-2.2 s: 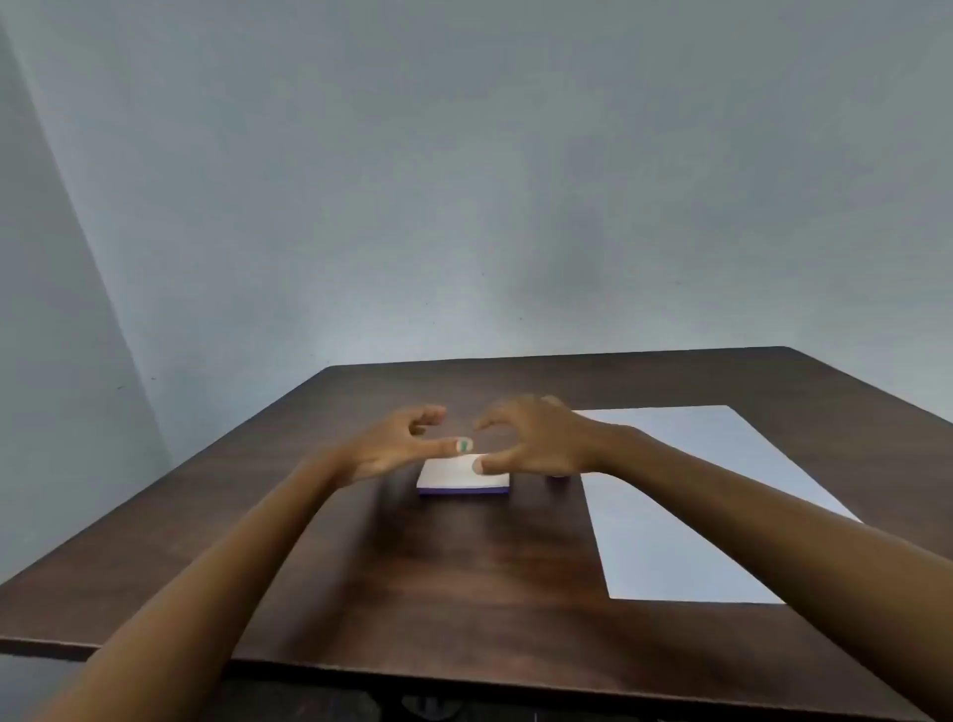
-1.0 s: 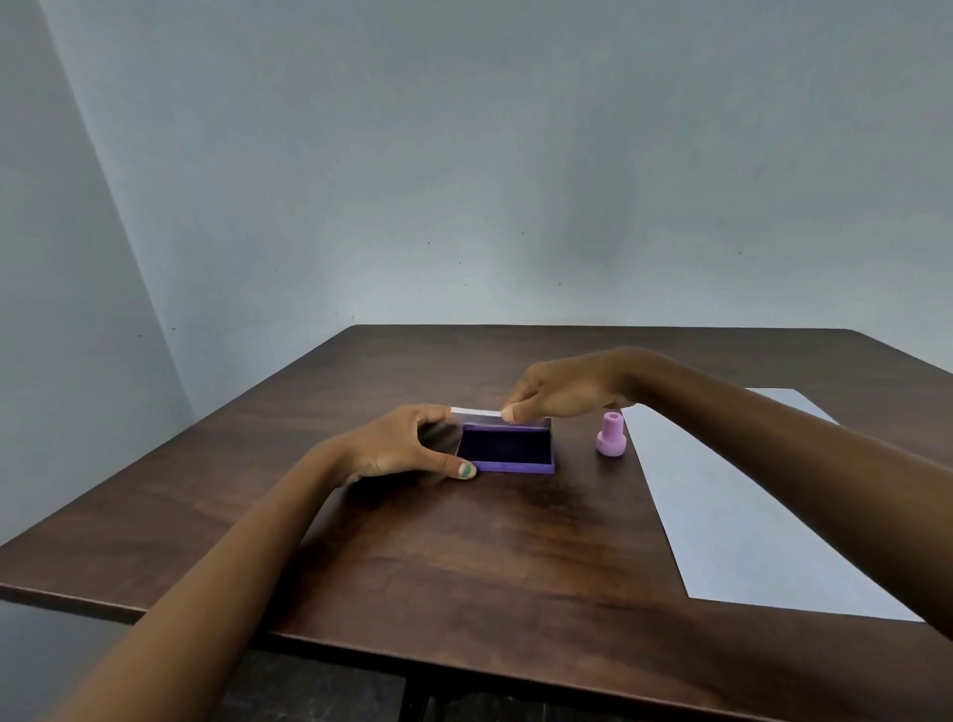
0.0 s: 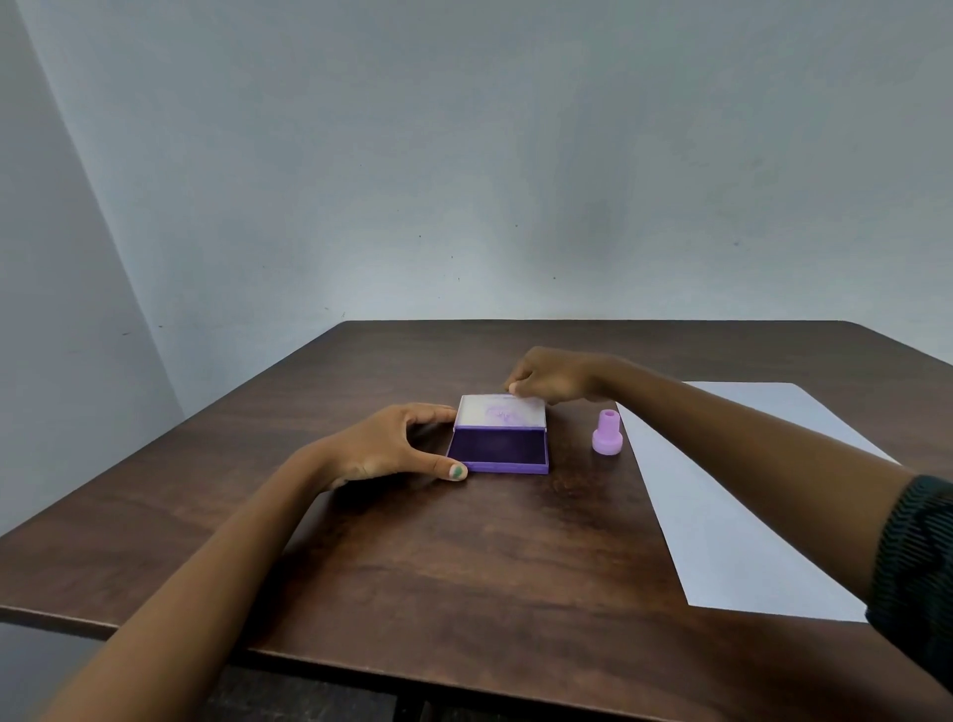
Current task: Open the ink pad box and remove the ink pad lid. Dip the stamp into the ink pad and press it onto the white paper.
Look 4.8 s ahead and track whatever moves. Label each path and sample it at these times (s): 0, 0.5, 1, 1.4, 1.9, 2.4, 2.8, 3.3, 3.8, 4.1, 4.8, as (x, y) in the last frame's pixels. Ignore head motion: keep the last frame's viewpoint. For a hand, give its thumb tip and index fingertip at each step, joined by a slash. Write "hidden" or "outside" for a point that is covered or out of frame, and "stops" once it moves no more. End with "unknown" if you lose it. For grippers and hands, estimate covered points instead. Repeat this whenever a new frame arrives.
small pink stamp: (608, 433) (608, 433) (608, 433) (609, 433) (608, 407) (648, 386) (647, 394) (683, 380) (689, 365) (685, 370) (680, 375)
pink stamp cap with yellow smiley: hidden hidden hidden hidden hidden (629, 386) (629, 394) (566, 386) (611, 443) (613, 446) (625, 458)
left hand: (474, 468)/(487, 417) (471, 473)/(485, 422) (529, 410)/(528, 386) (587, 409)/(585, 394) (556, 387)/(566, 391) (637, 412)/(625, 359) (639, 410)/(635, 362) (576, 395)/(572, 374) (623, 435)/(609, 424) (625, 432)/(605, 423) (638, 448)/(610, 432)
right hand: (519, 389)/(530, 405) (512, 385)/(541, 389) (606, 376)/(600, 377) (597, 425)/(600, 408) (605, 392)/(605, 395) (648, 385)/(637, 386) (646, 393)/(638, 395) (696, 386)/(681, 381) (695, 372)/(703, 369) (692, 378)/(695, 376) (691, 384)/(666, 365)

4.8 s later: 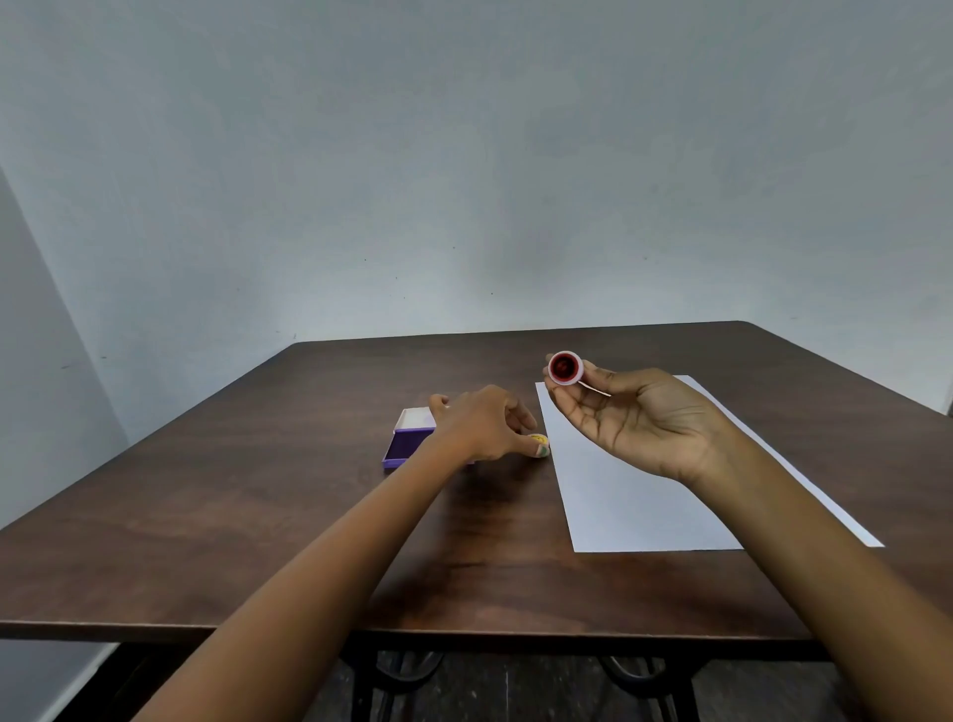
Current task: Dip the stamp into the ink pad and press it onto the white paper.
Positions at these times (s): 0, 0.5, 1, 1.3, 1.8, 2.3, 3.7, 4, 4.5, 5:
small pink stamp: (564, 369) (563, 371) (559, 374) (529, 369) (465, 400) (453, 431) (457, 437) (455, 438) (457, 432) (558, 372)
left hand: (550, 435)/(529, 425) (549, 430)/(535, 428) (516, 384)/(506, 390) (417, 360)/(418, 372) (388, 422)/(392, 424) (400, 469)/(398, 428) (398, 466)/(399, 433) (400, 468)/(397, 434) (400, 467)/(398, 436) (397, 421)/(376, 410)
right hand: (573, 376)/(555, 362) (573, 382)/(549, 366) (569, 387)/(538, 364) (541, 371)/(527, 365) (465, 386)/(468, 389) (445, 425)/(454, 429) (441, 442)/(462, 432) (439, 441)/(462, 432) (449, 429)/(467, 425) (575, 372)/(564, 366)

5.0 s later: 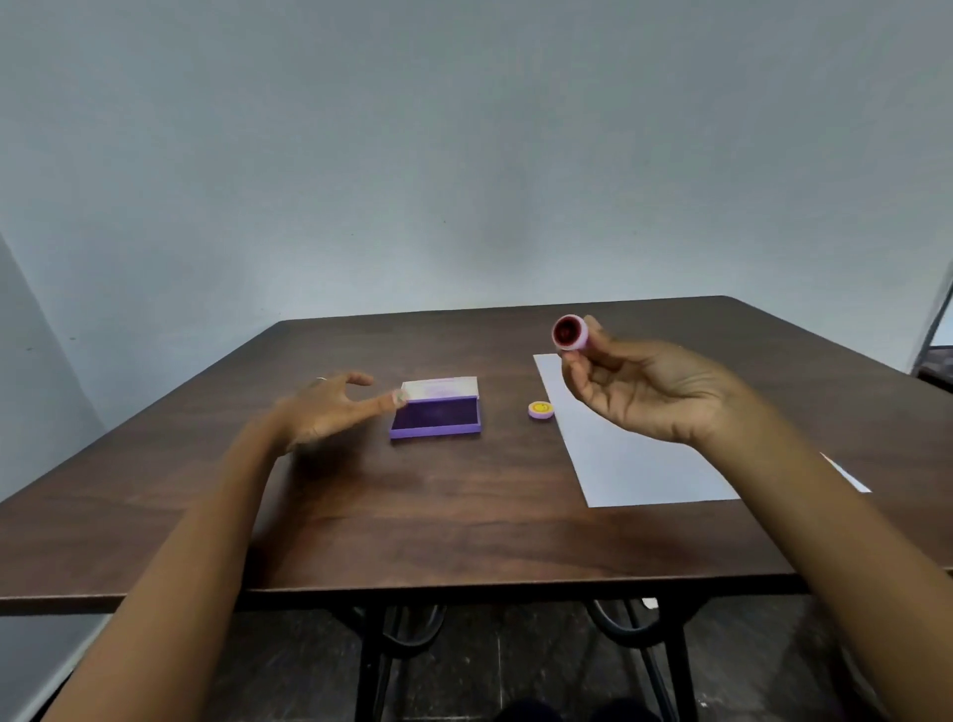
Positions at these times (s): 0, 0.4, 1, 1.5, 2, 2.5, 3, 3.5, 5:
small pink stamp: (570, 333) (751, 349) (808, 368) (776, 373) (758, 395) (758, 449) (758, 458) (755, 454) (825, 381)
left hand: (402, 390)/(375, 383) (609, 375)/(580, 355) (689, 460)/(652, 403) (672, 467)/(642, 402) (674, 467)/(641, 403) (662, 468)/(636, 405) (663, 466)/(636, 405) (661, 464)/(637, 405) (657, 417)/(634, 385)
right hand: (585, 334)/(575, 328) (761, 335)/(757, 338) (844, 360)/(785, 358) (814, 369)/(733, 367) (756, 387)/(746, 383) (750, 448)/(750, 440) (744, 456)/(748, 448) (733, 463)/(749, 453) (830, 371)/(835, 369)

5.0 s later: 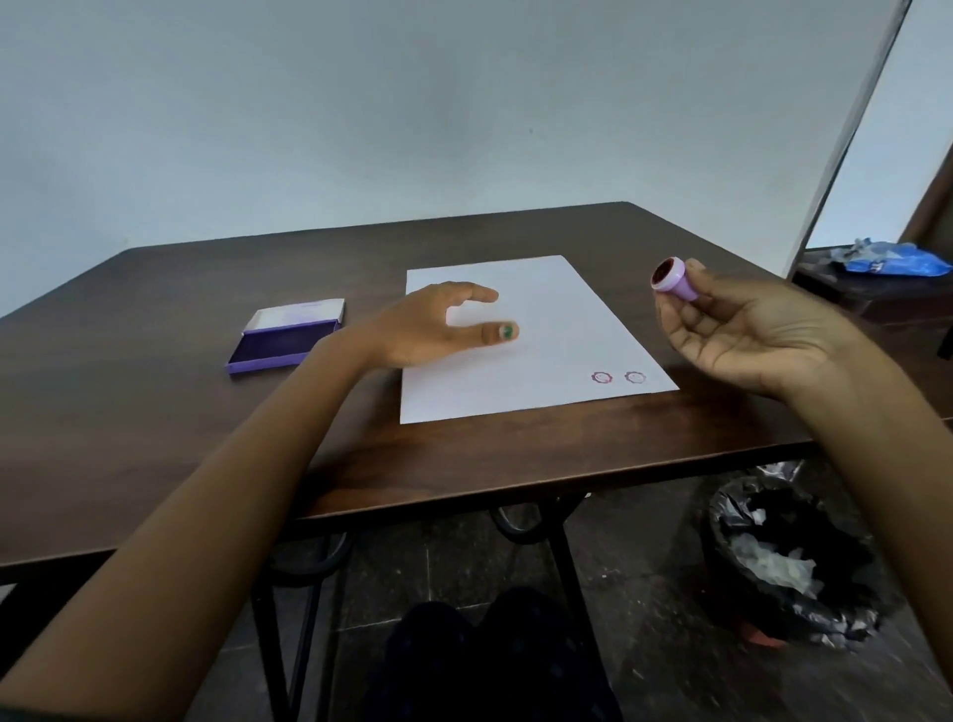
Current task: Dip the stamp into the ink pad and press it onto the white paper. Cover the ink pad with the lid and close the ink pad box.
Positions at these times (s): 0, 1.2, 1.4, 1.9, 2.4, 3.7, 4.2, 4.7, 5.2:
small pink stamp: (673, 278) (442, 256) (445, 257) (427, 252) (396, 269) (354, 262) (359, 293) (342, 296) (342, 296)
pink stamp cap with yellow smiley: hidden (396, 332) (389, 330) (389, 258) (413, 277) (372, 272) hidden hidden hidden
left hand: (513, 329)/(503, 297) (408, 331)/(403, 321) (397, 341)/(396, 331) (390, 267)/(401, 248) (410, 289)/(415, 259) (302, 251)/(312, 229) (237, 267)/(253, 274) (239, 286)/(251, 288) (246, 303)/(257, 304)
right hand: (679, 268)/(682, 265) (471, 255)/(468, 255) (475, 256)/(472, 256) (461, 256)/(457, 253) (436, 274)/(431, 264) (383, 269)/(404, 250) (378, 301)/(378, 288) (340, 269)/(366, 252) (331, 282)/(344, 285)

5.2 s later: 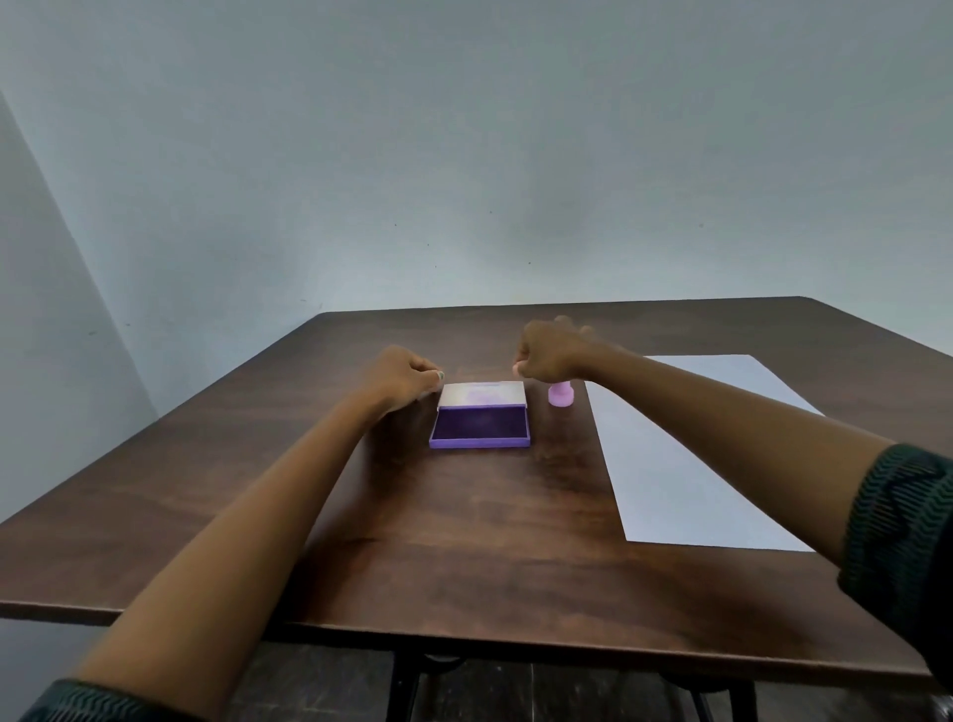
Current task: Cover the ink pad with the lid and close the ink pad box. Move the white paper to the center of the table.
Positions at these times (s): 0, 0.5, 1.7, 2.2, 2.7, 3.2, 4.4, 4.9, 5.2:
purple ink pad box with white hinged lid: (481, 414) (482, 414) (480, 427) (483, 435) (481, 433) (480, 421) stops
left hand: (436, 377)/(441, 378) (441, 381)/(449, 383) (427, 418)/(439, 407) (447, 434)/(453, 414) (451, 441)/(456, 415) (451, 428)/(458, 403) (628, 470)/(607, 470) (647, 458)/(637, 405) (629, 446)/(605, 411)
right hand: (515, 365)/(523, 367) (518, 381)/(519, 373) (517, 388)/(508, 392) (514, 425)/(509, 410) (513, 436)/(512, 435) (507, 420)/(508, 406) (826, 432)/(788, 411) (849, 432)/(797, 413) (853, 446)/(815, 429)

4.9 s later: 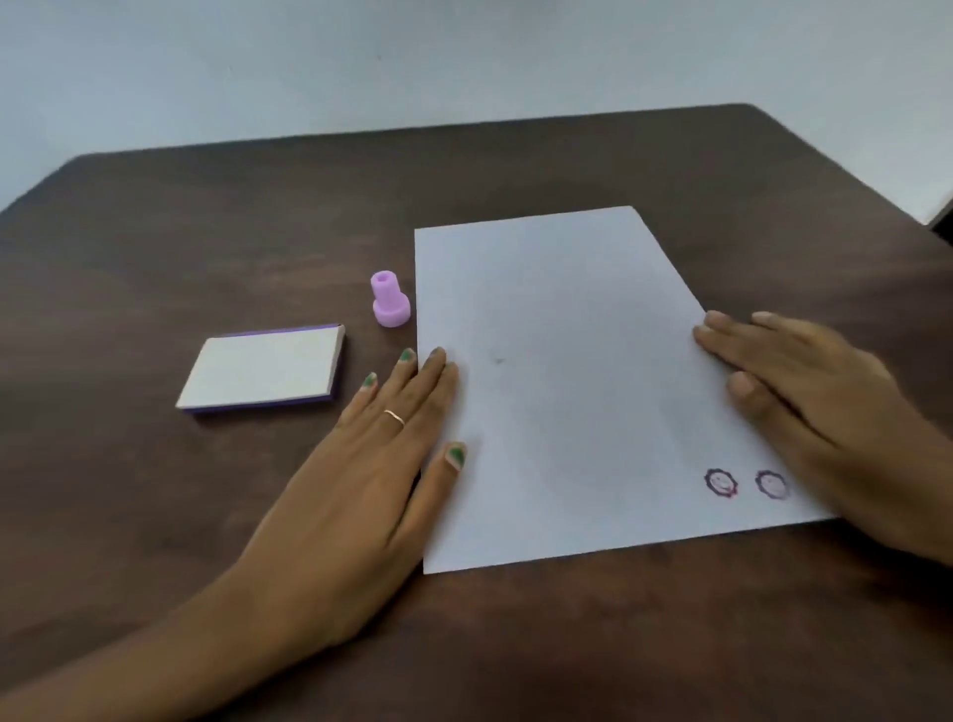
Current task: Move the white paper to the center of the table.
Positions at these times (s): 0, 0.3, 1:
left hand: (460, 457)/(468, 349) (446, 426)/(435, 348) (438, 447)/(441, 351)
right hand: (742, 370)/(689, 322) (744, 380)/(708, 338) (772, 393)/(716, 346)

